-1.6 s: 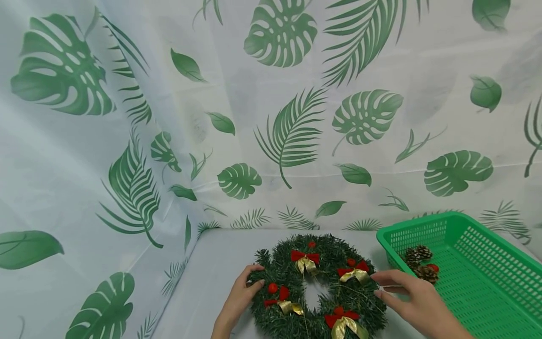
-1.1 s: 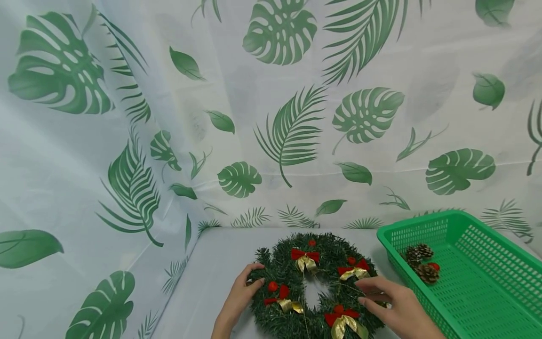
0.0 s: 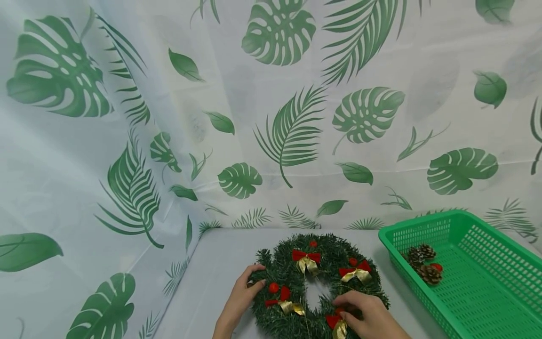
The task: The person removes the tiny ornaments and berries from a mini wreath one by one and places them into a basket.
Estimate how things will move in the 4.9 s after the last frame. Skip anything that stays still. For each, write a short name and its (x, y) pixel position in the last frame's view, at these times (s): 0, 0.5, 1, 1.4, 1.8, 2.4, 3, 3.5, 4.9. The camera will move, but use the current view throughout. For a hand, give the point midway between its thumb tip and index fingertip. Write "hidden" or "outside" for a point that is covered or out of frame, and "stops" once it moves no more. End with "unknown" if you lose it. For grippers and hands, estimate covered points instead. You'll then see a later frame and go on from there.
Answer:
small red ball ornament: (340, 310) (340, 310) (346, 311) (349, 308) (360, 304) (387, 291) (412, 275) (422, 264) (438, 252)
right hand: (344, 311) (346, 311) (350, 315) (352, 311) (363, 307) (392, 294) (416, 279) (429, 267) (442, 252)

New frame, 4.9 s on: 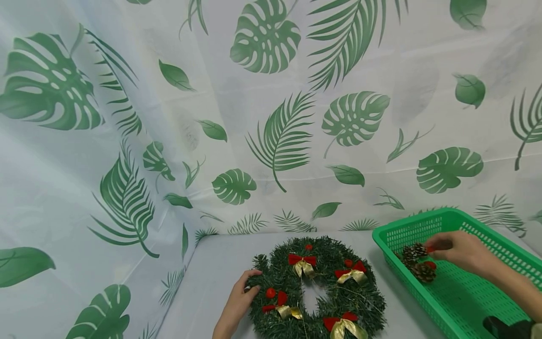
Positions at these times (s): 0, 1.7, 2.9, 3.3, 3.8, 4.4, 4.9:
small red ball ornament: (430, 250) hidden (435, 263) stops

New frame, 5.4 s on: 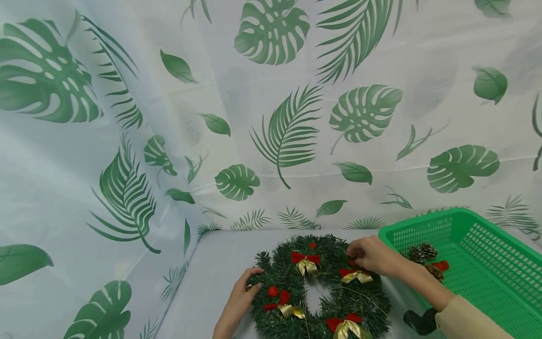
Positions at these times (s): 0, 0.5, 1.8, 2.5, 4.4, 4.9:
small red ball ornament: (352, 262) (352, 257) (362, 247) (399, 240) hidden hidden
right hand: (359, 259) (356, 260) (366, 252) (403, 243) unknown

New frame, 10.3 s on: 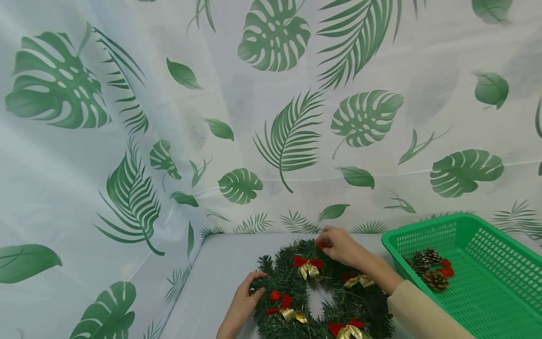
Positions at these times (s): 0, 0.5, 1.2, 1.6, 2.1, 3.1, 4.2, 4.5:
small red ball ornament: (322, 244) (328, 246) (343, 243) (364, 238) (396, 237) (438, 258) hidden hidden
right hand: (327, 247) (335, 249) (348, 248) (369, 244) (401, 243) (444, 260) (443, 261) (435, 256)

